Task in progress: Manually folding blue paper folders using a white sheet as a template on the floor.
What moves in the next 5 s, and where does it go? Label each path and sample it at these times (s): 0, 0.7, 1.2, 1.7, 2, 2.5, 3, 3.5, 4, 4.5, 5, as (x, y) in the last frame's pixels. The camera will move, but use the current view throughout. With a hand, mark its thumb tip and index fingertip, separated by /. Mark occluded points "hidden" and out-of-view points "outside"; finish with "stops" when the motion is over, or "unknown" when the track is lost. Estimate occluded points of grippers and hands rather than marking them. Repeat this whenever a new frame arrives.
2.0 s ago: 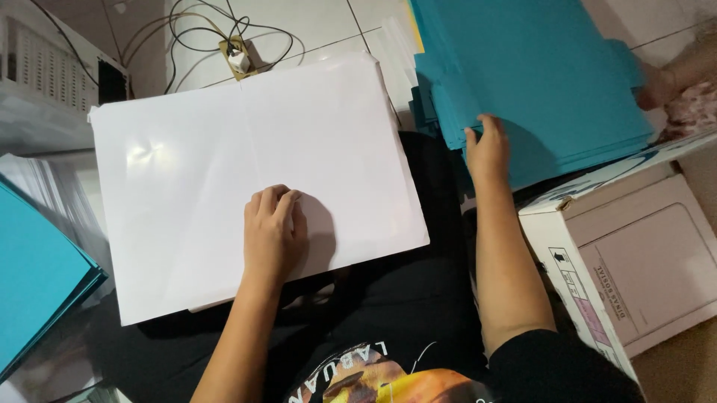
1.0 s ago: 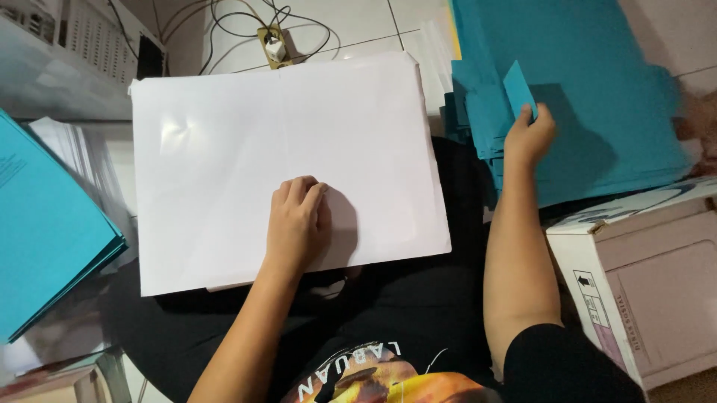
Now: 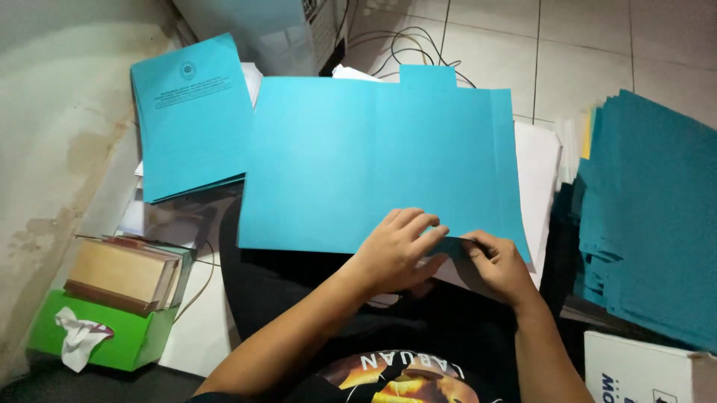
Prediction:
blue paper folder: (381, 166) (383, 176) (382, 176) (383, 175) (384, 174) (385, 174) (384, 173) (385, 171) (386, 169) (380, 170) (335, 175)
left hand: (443, 251)/(447, 227) (406, 227)/(412, 205) (402, 223)/(414, 197) (404, 224)/(412, 196) (399, 220)/(411, 196) (399, 221)/(411, 195) (400, 223)/(409, 194) (400, 222)/(411, 193) (430, 270)/(439, 230) (407, 259)/(440, 237) (408, 267)/(426, 244)
right hand: (469, 248)/(457, 248) (422, 235)/(435, 213) (411, 234)/(421, 200) (411, 228)/(419, 195) (430, 223)/(446, 193) (411, 225)/(420, 191) (408, 228)/(416, 195) (428, 225)/(444, 194) (459, 224)/(481, 193) (520, 223)/(538, 198) (444, 233)/(450, 203)

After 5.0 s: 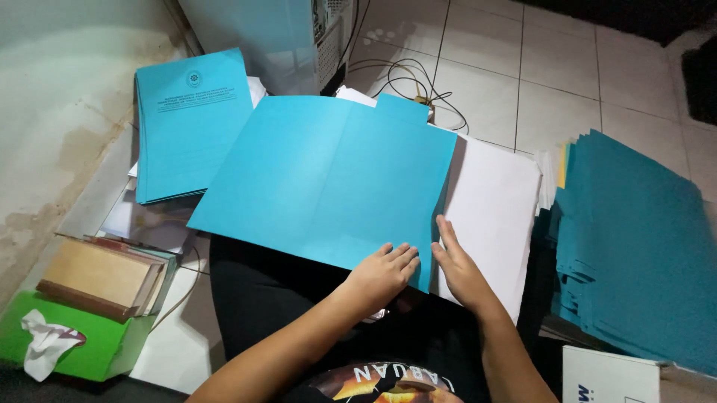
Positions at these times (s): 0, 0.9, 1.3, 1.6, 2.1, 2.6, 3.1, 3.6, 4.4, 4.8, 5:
left hand: (400, 277)/(418, 255) (414, 298)/(432, 262) (416, 295)/(432, 259) (416, 290)/(431, 259) (416, 285)/(432, 261) (416, 290)/(430, 264) (400, 290)/(428, 264) (408, 283)/(429, 269) (401, 283)/(428, 267) (410, 283)/(429, 268) (411, 284)/(428, 267)
right hand: (436, 245)/(441, 218) (435, 233)/(448, 204) (434, 233)/(447, 205) (434, 219)/(447, 192) (436, 205)/(448, 181) (431, 218)/(444, 192) (432, 233)/(446, 203) (442, 164)/(456, 145) (433, 207)/(445, 183) (443, 158)/(456, 140) (436, 184)/(451, 161)

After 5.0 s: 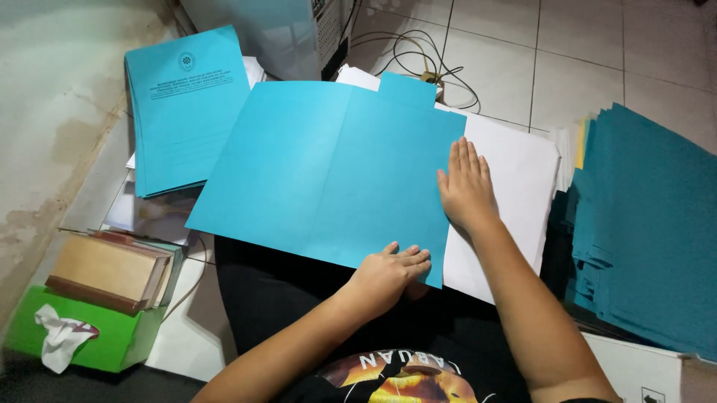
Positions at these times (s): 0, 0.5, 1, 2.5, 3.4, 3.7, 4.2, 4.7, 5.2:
blue paper folder: (334, 175) (338, 178) (463, 253) (414, 203) (414, 198) (415, 196) (420, 194) (409, 195) (409, 193)
left hand: (412, 278)/(431, 260) (420, 270)/(433, 248) (386, 318)/(421, 316) (389, 176)/(369, 146) (385, 170)/(369, 140) (391, 169)/(372, 138) (380, 166)/(371, 135) (379, 239)/(362, 206) (351, 170)/(336, 141)
right hand: (439, 172)/(455, 146) (497, 219)/(472, 201) (575, 227)/(580, 217) (436, 176)/(466, 152) (469, 223)/(496, 196) (465, 159)/(502, 142) (408, 159)/(418, 127) (454, 229)/(487, 205) (463, 191)/(500, 171)

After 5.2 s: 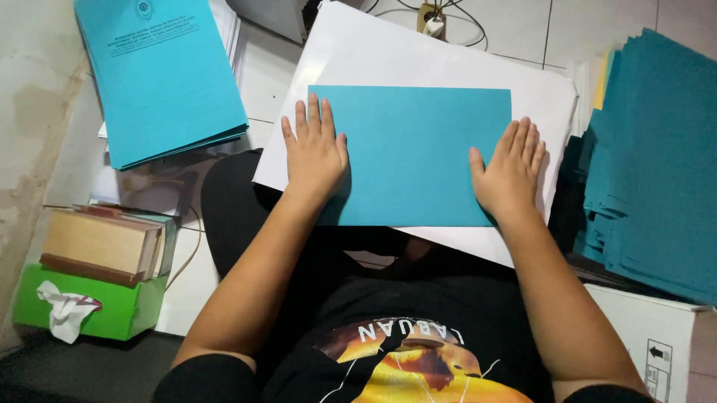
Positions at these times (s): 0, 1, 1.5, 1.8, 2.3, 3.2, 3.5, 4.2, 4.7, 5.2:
left hand: (343, 135)/(326, 103) (391, 118)/(381, 85) (341, 74)/(321, 46) (344, 83)/(327, 58) (343, 84)/(327, 59) (471, 151)/(476, 117) (427, 198)/(435, 162) (358, 135)/(342, 102) (355, 133)/(344, 99) (354, 131)/(336, 99)
right hand: (471, 151)/(514, 125) (472, 178)/(505, 149) (473, 185)/(510, 153) (441, 121)/(475, 94) (397, 119)/(413, 87) (474, 157)/(506, 131) (474, 156)/(506, 131) (418, 125)/(448, 97) (401, 122)/(418, 89) (471, 166)/(503, 140)

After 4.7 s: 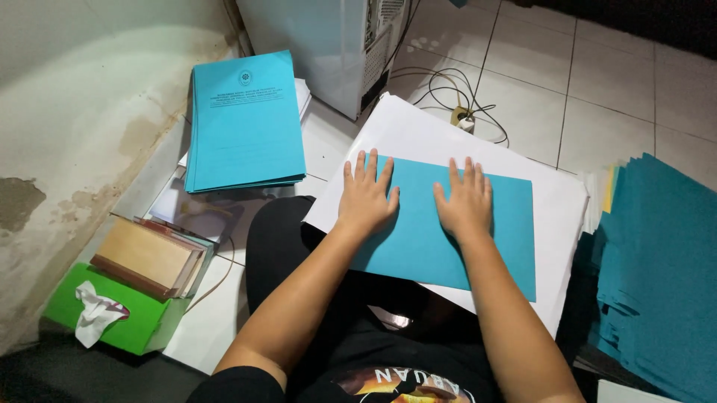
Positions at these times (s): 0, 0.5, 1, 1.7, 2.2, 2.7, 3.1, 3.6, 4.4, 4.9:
right hand: (435, 187)/(452, 163) (494, 234)/(523, 216) (399, 226)/(409, 194) (489, 249)/(519, 232) unknown

